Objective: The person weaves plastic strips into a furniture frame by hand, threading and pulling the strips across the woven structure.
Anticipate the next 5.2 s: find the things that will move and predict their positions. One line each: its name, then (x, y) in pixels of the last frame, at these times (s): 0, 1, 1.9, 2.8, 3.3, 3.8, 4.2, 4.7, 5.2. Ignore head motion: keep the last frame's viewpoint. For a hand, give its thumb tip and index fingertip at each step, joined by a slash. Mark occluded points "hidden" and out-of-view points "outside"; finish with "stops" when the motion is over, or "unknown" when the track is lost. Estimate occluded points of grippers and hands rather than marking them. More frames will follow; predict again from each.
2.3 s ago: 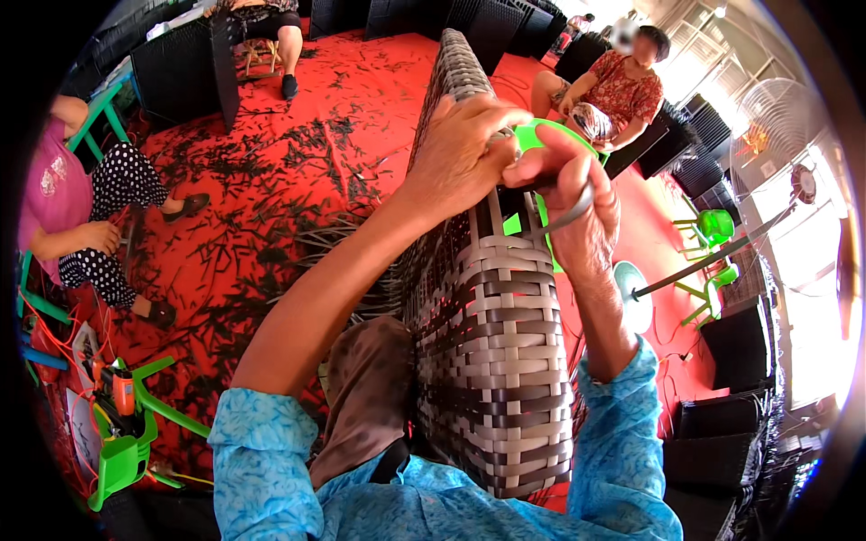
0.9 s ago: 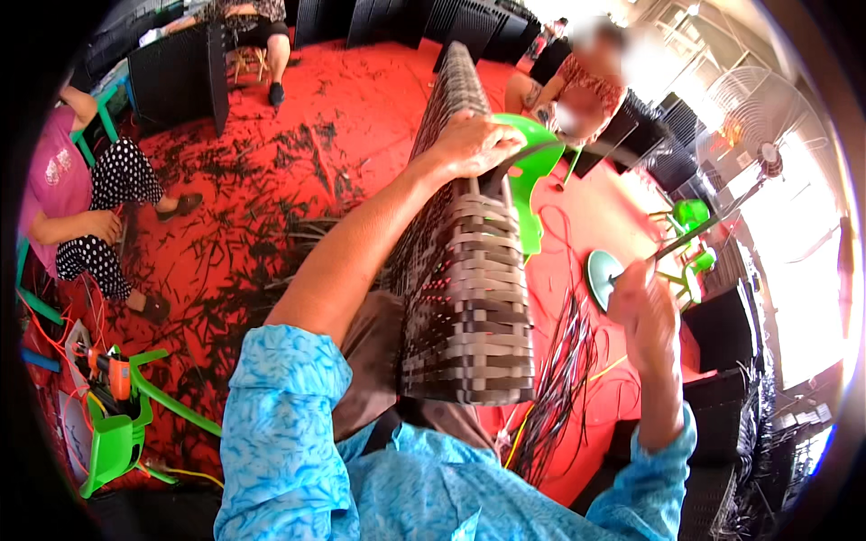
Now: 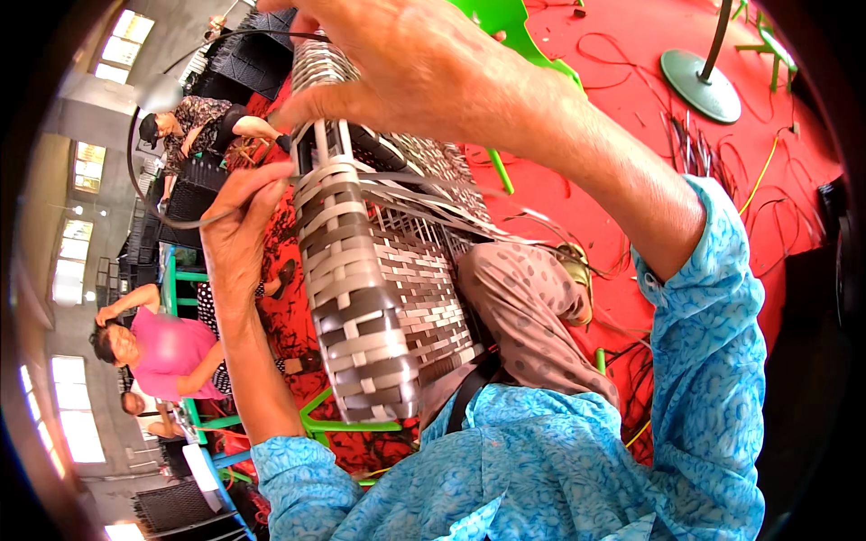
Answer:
woven rattan furniture frame: (386, 230) (384, 213) (364, 214) (373, 216) (378, 230) (372, 252) (367, 224) stops
gray plastic weaving strip: (135, 149) (175, 167) (449, 206) (460, 225) (457, 239) stops
gray plastic weaving strip: hidden (398, 172) (398, 172) (398, 172) (398, 172) (441, 202) (441, 217) (381, 224) (409, 225)
left hand: (282, 183)/(283, 164) (287, 174)/(270, 175) (274, 176)/(284, 166) (302, 225)/(292, 180) (264, 214)/(257, 205) (262, 205)/(249, 195) (250, 213)/(243, 202) (263, 205)/(242, 198) (251, 211)/(224, 198)
right hand: (295, 72)/(312, 8) (401, 199)/(392, 193) (597, 247)/(599, 247) (696, 309)/(700, 308) (534, 217)/(527, 206) (344, 225)/(337, 219) (339, 242)/(333, 227) (332, 240)/(325, 232) (328, 228)/(318, 215)

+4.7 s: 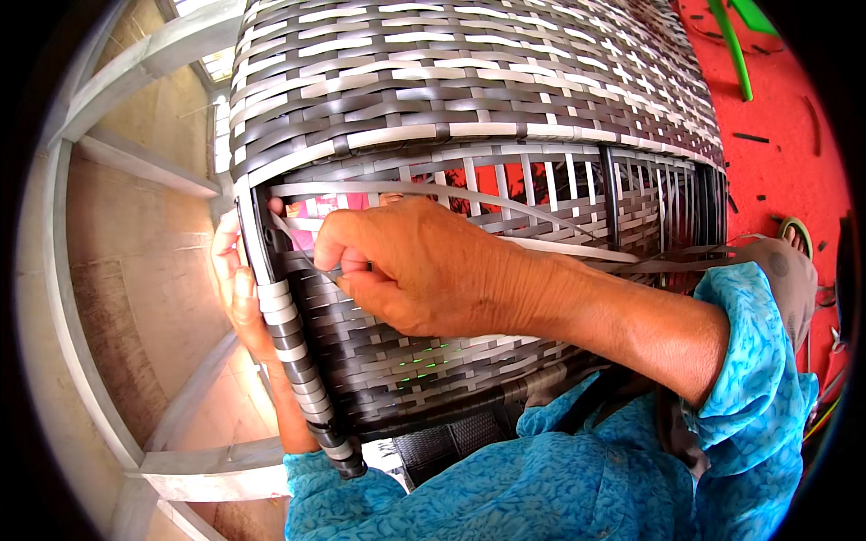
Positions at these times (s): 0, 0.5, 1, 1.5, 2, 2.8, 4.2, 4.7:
woven rattan furniture frame: (467, 183) (467, 173) (459, 159) (457, 198) (453, 205) (451, 221) (307, 223) (294, 223)
gray plastic weaving strip: (474, 196) (532, 200) (561, 204) (587, 147) (613, 160) (663, 161) (277, 164) (524, 302)
left hand: (232, 268)/(245, 203) (229, 271)/(227, 209) (226, 277)/(230, 207) (232, 276)/(235, 206) (232, 274)/(230, 202) (217, 280)/(232, 212) (278, 264)/(243, 189) (248, 197)/(235, 168)
right hand: (362, 259)/(348, 250) (372, 217)/(359, 187) (369, 204)/(379, 193) (344, 172)/(351, 165) (337, 175)/(342, 166) (333, 134)/(344, 140) (216, 185)/(253, 182) (174, 213)/(210, 166)

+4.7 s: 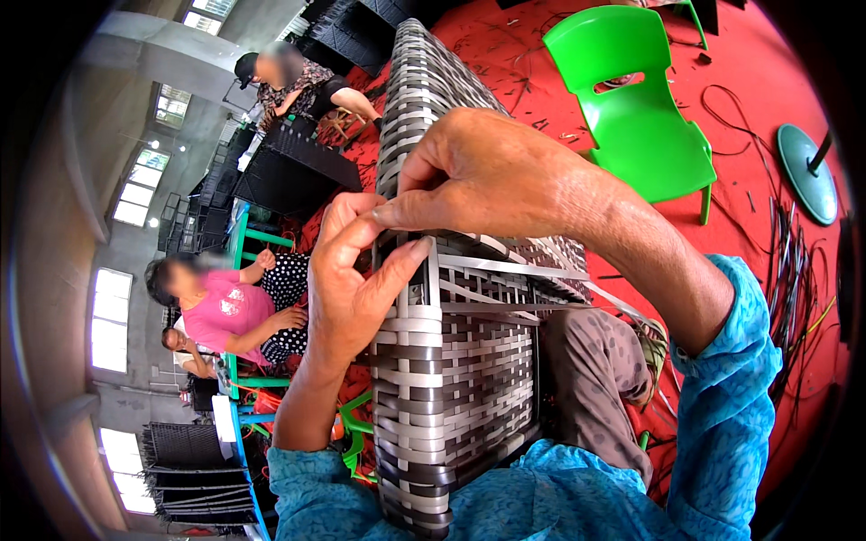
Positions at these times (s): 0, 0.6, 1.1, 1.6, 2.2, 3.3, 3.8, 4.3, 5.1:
gray plastic weaving strip: (602, 291) (566, 225) (586, 284) (702, 273) (633, 322) (545, 336) (534, 378) (483, 401) (490, 405)
left hand: (420, 240)/(405, 214) (384, 227)/(384, 217) (381, 223)/(386, 214) (329, 220)/(339, 207) (344, 231)/(355, 209) (356, 221)/(368, 217) (350, 225)/(361, 218) (351, 236)/(359, 221) (351, 241)/(359, 226)
right hand: (393, 209)/(426, 202) (736, 253)/(734, 243) (795, 339)/(796, 336) unknown

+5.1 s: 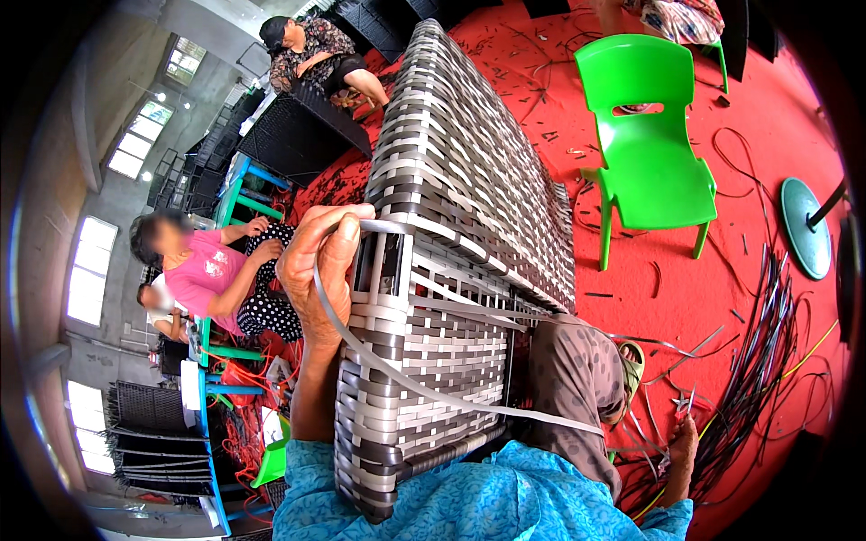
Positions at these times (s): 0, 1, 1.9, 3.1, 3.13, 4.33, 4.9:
woven rattan furniture frame: (447, 264) (444, 262) (444, 262) (444, 262) (444, 262) (464, 256) (451, 272)
gray plastic weaving strip: (460, 403) (450, 437) (405, 410) (416, 395) (414, 393) (475, 342) (421, 367)
left hand: (349, 216)/(359, 203) (360, 239)/(362, 223) (396, 293)/(384, 264) (392, 244)/(390, 217) (389, 241)/(388, 217) (413, 226)/(417, 207) (389, 218)/(396, 205)
right hand: (691, 412)/(687, 415) (669, 340)/(665, 351) (499, 215)/(507, 214) (449, 220)/(433, 199) (447, 220)/(429, 201) (521, 221)/(474, 191) (478, 194)/(430, 160)

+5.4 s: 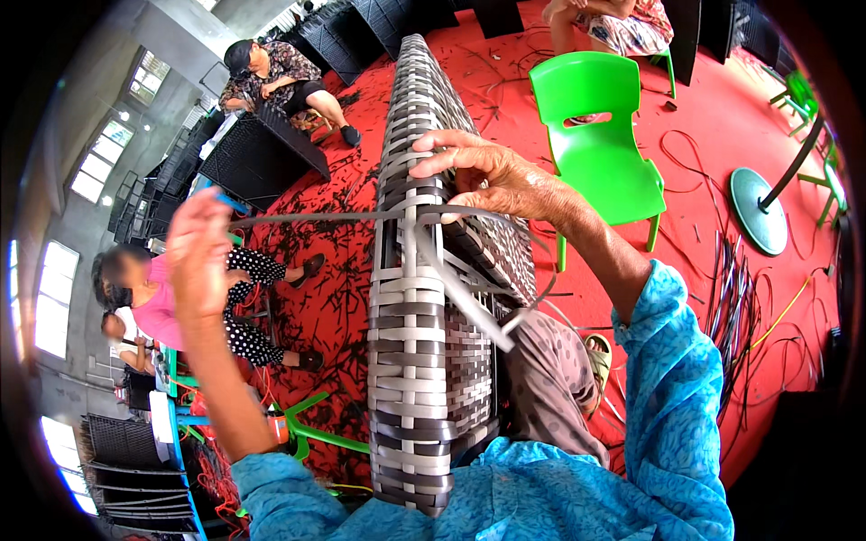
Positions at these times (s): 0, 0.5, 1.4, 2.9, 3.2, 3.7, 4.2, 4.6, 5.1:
woven rattan furniture frame: (433, 270) (427, 275) (434, 268) (454, 253) (451, 251) (444, 251) (420, 263) (428, 261) (494, 259)
gray plastic weaving strip: (487, 216) (585, 243) (421, 199) hidden hidden hidden hidden hidden hidden
left hand: (241, 218)/(234, 183) (211, 301)/(211, 289) (314, 256)/(310, 203) (376, 207)/(405, 189) (358, 189)/(411, 180) (336, 198)/(382, 188) (251, 204)/(283, 212) (310, 227)/(343, 201) (489, 228)/(436, 158)
right hand: (443, 210)/(413, 173) (445, 219)/(415, 178) (449, 225)/(417, 173) (452, 239)/(439, 196) (446, 223)/(436, 200) (455, 230)/(452, 183) (441, 238)/(438, 205) (461, 236)/(457, 213) (555, 275)/(541, 236)

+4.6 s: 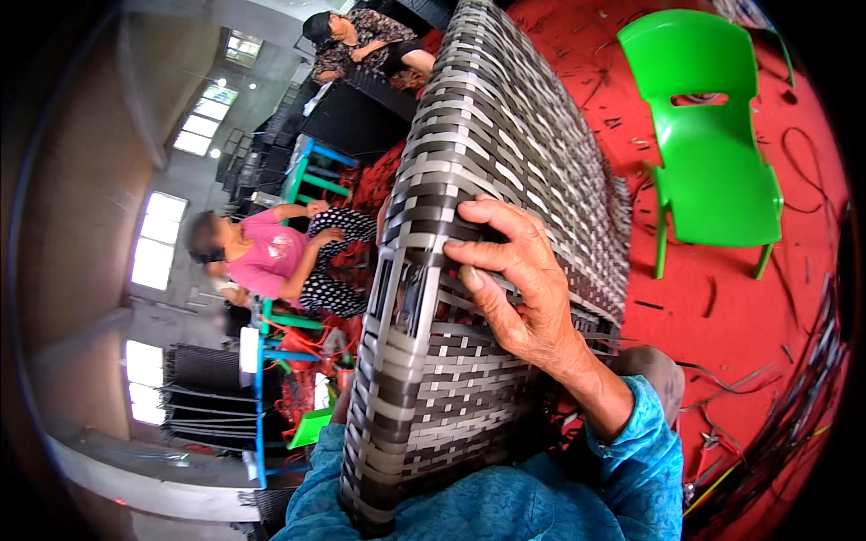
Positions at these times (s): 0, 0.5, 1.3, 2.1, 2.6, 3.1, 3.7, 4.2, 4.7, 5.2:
woven rattan furniture frame: (460, 277) (521, 294) (562, 319) (598, 306) (591, 311) (573, 325) stops
gray plastic weaving strip: hidden hidden (529, 245) (580, 244) (526, 269) (337, 244) (586, 123) (474, 274) (189, 277) (254, 352)
left hand: (330, 236)/(385, 195) (530, 253)/(451, 166) (501, 249)/(477, 166) (549, 285)/(553, 234) (521, 256)/(497, 221) (367, 208)/(320, 179) (393, 298)/(390, 289) (324, 273)/(313, 252) (284, 257)/(254, 248) (307, 253)/(285, 248)
right hand: (475, 271)/(463, 246) (553, 372)/(564, 302) (610, 323)/(623, 247) (657, 388)/(688, 315) (662, 373)/(692, 298) (358, 202)/(398, 154) (339, 104)/(454, 120) (261, 156)/(287, 72) (51, 224)/(154, 25) unknown

